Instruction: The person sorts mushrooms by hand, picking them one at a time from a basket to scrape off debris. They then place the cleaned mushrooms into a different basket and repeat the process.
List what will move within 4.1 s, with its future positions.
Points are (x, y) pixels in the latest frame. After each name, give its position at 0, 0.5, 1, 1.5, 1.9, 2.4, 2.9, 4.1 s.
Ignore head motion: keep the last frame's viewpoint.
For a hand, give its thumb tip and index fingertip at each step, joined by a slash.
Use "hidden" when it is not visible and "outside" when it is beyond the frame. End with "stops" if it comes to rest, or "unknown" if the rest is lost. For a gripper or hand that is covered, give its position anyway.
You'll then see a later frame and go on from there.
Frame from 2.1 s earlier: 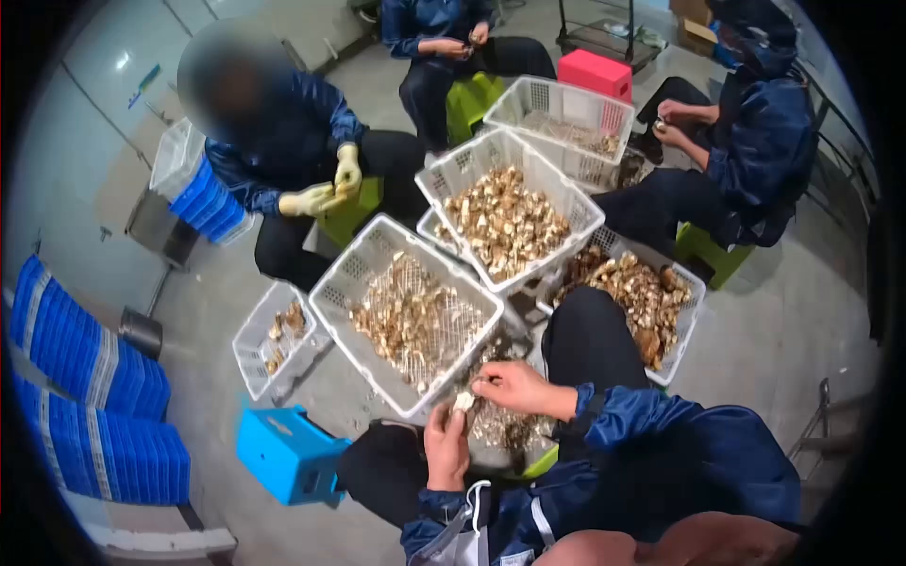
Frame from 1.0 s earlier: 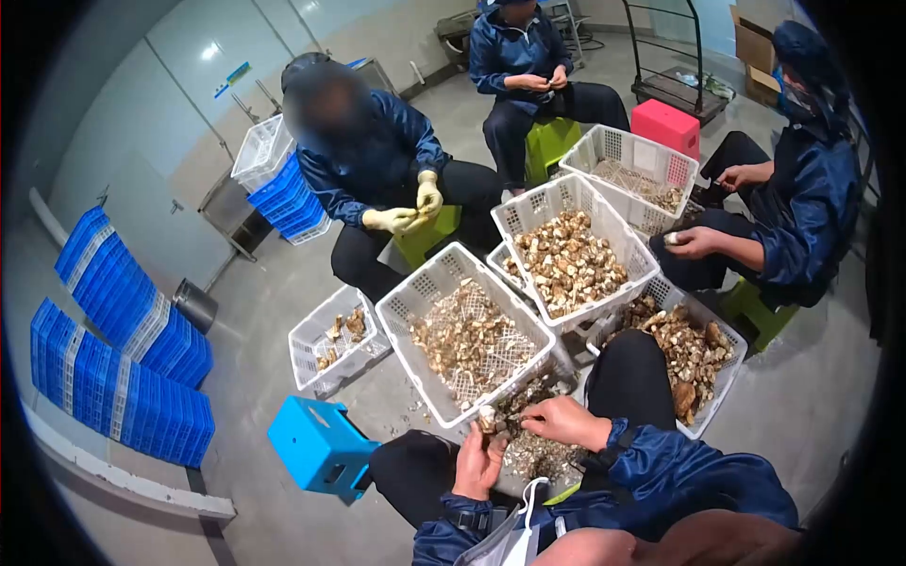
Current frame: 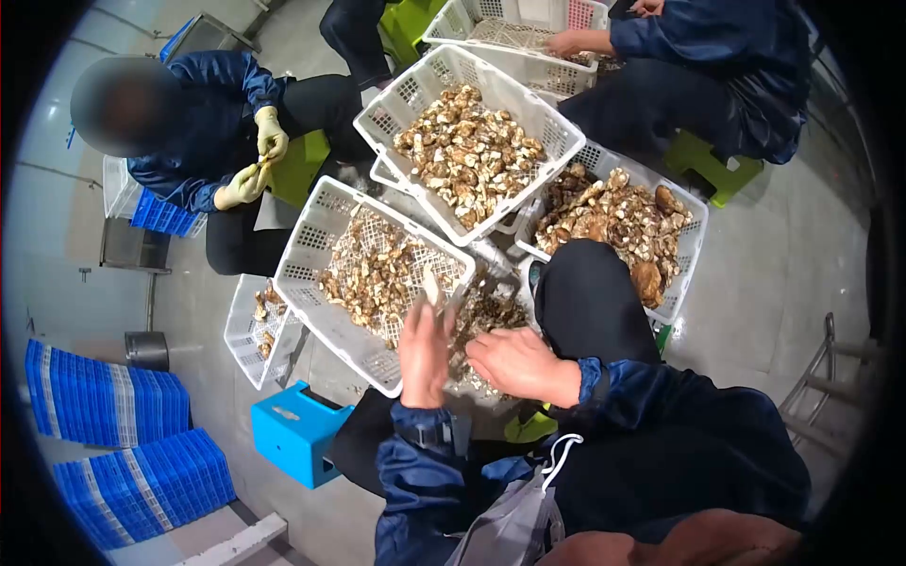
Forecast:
small brown-capped mushroom: hidden hidden hidden hidden (405, 254) (406, 358) (430, 442) (435, 397)
small metal scraping blade: hidden hidden hidden hidden hidden (432, 387) (431, 441) (435, 392)
left hand: (427, 307)/(421, 290) (345, 322)/(345, 315) (404, 274)/(384, 249) (385, 284)/(378, 271) (410, 254)/(402, 246) (393, 368)/(403, 348) (436, 457)/(423, 428) (440, 408)/(427, 383)
right hand: (474, 364)/(481, 357) (475, 415)/(480, 406) (476, 365)/(472, 355) (482, 371)/(481, 360) (487, 363)/(478, 353) (441, 394)/(443, 382) (441, 448)/(440, 441) (443, 399)/(446, 388)

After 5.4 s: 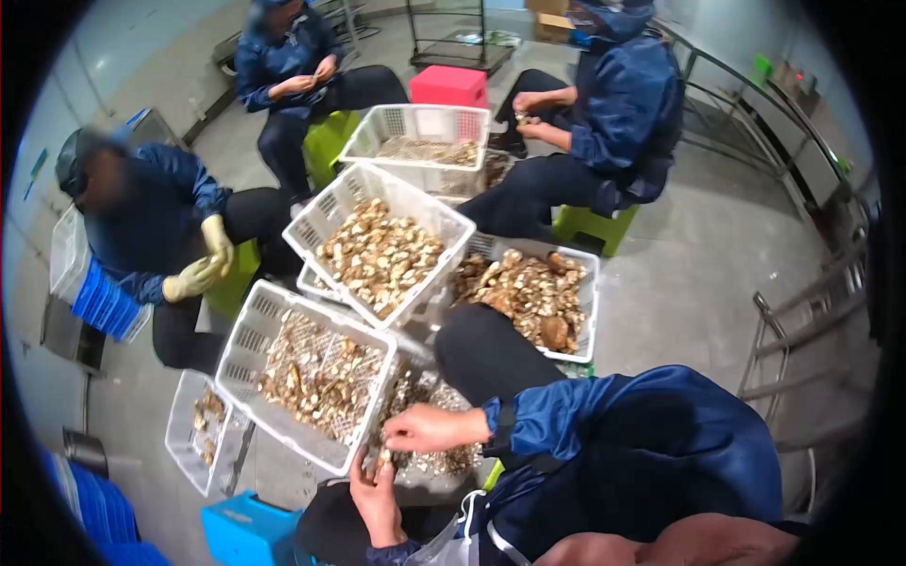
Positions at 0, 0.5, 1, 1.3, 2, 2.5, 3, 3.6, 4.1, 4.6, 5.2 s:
left hand: (390, 464)/(365, 447) (390, 465)/(350, 446) (388, 466)/(348, 441) (390, 463)/(348, 439) (386, 463)/(358, 451) (386, 461)/(365, 449) (384, 465)/(374, 456) (379, 461)/(376, 448) (384, 462)/(372, 447) (364, 459)/(371, 445) (363, 457)/(381, 458)
right hand: (391, 447)/(398, 441) (386, 443)/(392, 440) (388, 446)/(389, 438) (390, 440)/(390, 435) (385, 447)/(393, 440) (390, 448)/(379, 437) (393, 441)/(399, 434) (389, 442)/(397, 439) (390, 439)/(403, 438) (386, 443)/(393, 436) (386, 443)/(387, 439)

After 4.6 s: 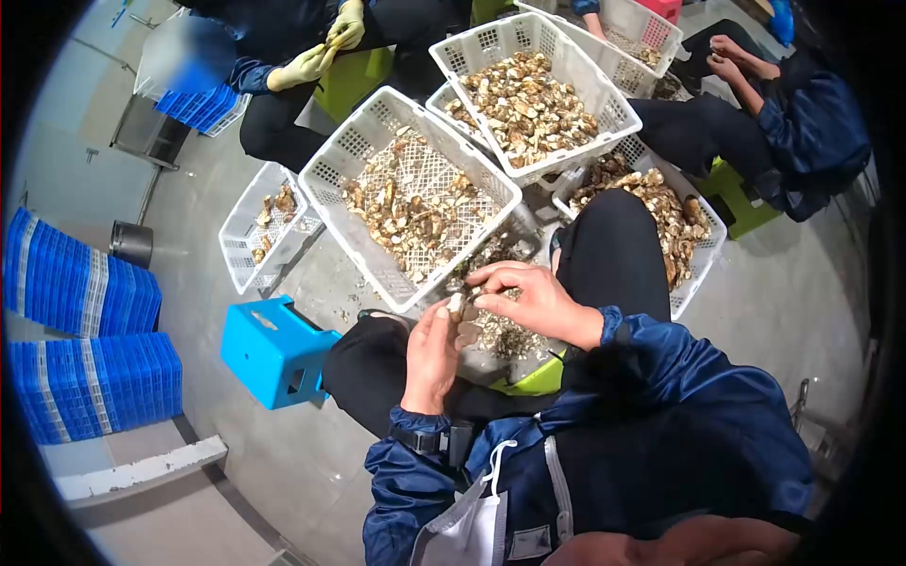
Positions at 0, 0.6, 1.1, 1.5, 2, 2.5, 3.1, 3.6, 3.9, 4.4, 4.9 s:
small brown-capped mushroom: (456, 306) (459, 315) (465, 324) (466, 334) hidden hidden hidden hidden hidden hidden hidden
stubby tan and white mushroom: hidden hidden hidden hidden hidden (403, 223) (436, 237) (465, 316) (462, 298) stops
small metal scraping blade: (471, 294) (475, 300) (477, 305) (483, 290) hidden hidden (498, 312) (482, 300) (475, 289) (473, 284) (481, 276)
left hand: (442, 310)/(455, 297) (442, 307)/(460, 316) (448, 319)/(461, 333) (451, 326)/(470, 335) (423, 143)/(411, 126) (410, 227)/(406, 218) (427, 235)/(430, 219) (469, 330)/(461, 301) (467, 307)/(461, 285) (469, 308)/(461, 283) (474, 308)/(463, 280)
right hand: (482, 303)/(491, 298) (480, 302)/(479, 298) (484, 308)/(493, 309) (493, 295)/(488, 287) (503, 344)/(503, 342) (520, 292)/(513, 287) (515, 322)/(516, 315) (492, 305)/(491, 298) (487, 295)/(486, 285) (482, 283)/(491, 289) (484, 280)/(496, 289)

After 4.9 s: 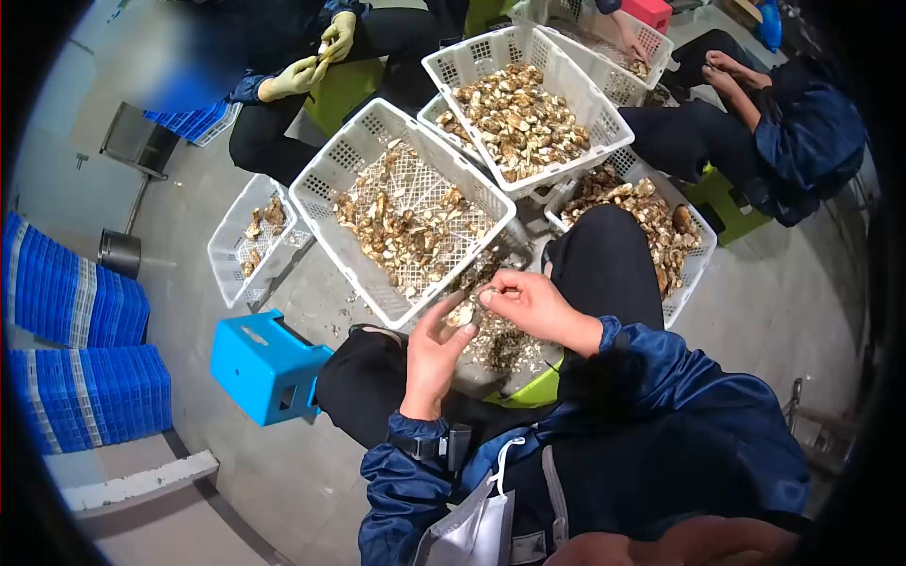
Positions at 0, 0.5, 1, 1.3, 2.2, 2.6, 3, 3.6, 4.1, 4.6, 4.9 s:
left hand: (473, 325)/(461, 297) (468, 326)/(437, 289) (473, 330)/(438, 285) (472, 330)/(440, 285) (465, 323)/(435, 283) (463, 325)/(432, 280) (466, 325)/(430, 281) (469, 323)/(453, 295) (470, 323)/(454, 291) (461, 318)/(451, 295) (446, 309)/(465, 302)

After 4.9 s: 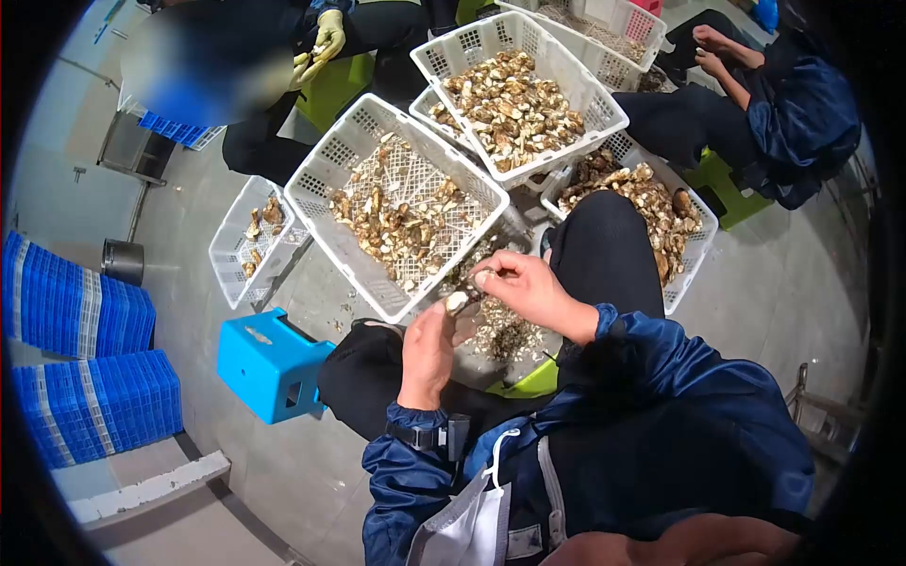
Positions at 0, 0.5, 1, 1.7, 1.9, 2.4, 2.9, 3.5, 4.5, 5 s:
slender brown and white mushroom: hidden hidden hidden hidden hidden hidden hidden (439, 223) (446, 290) (457, 287)
small metal scraping blade: (474, 276) hidden hidden hidden hidden hidden hidden hidden (454, 284) (474, 274)
left hand: (439, 304)/(458, 296) (446, 302)/(448, 288) (396, 188)/(393, 178) (438, 228)/(442, 215) (459, 221)/(461, 205) (463, 228)/(476, 217) (429, 227)/(420, 220) (437, 229)/(436, 214) (449, 298)/(441, 277) (460, 302)/(448, 278)
right hand: (478, 279)/(488, 285) (495, 315)/(500, 310) (509, 339)/(497, 328) (523, 306)/(518, 302) (525, 306)/(520, 302) (523, 301)/(519, 296) (509, 334)/(509, 329) (512, 321)/(512, 316) (466, 290)/(466, 278) (481, 271)/(486, 280)

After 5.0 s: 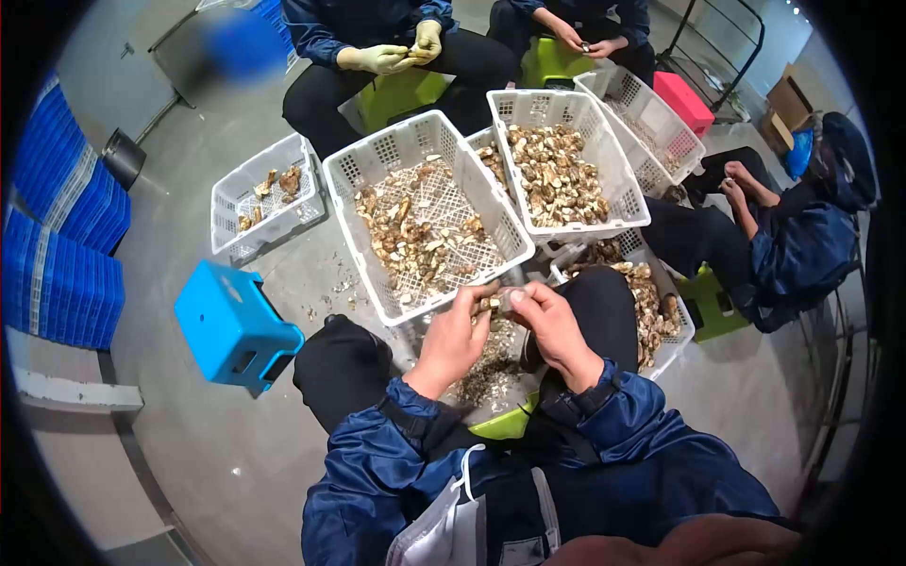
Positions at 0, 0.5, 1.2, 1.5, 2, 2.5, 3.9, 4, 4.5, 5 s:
small metal scraping blade: (505, 297) (509, 296) (515, 291) (515, 285) (521, 288) (514, 294) (516, 294) (518, 291) (526, 301) (545, 293)
left hand: (487, 317)/(483, 292) (491, 315)/(483, 293) (493, 316)/(492, 288) (497, 307)/(491, 286) (498, 309)/(494, 292) (491, 312)/(486, 294) (493, 298)/(492, 281) (484, 287)/(489, 276) (502, 259)/(494, 248) (509, 271)/(519, 245)
right hand: (513, 296)/(514, 306) (516, 297)/(515, 306) (518, 295)/(515, 300) (524, 294)/(519, 292) (525, 292)/(523, 297) (518, 299)/(518, 299) (522, 294)/(511, 295) (521, 295)/(512, 297) (535, 310)/(529, 305) (552, 301)/(548, 298)

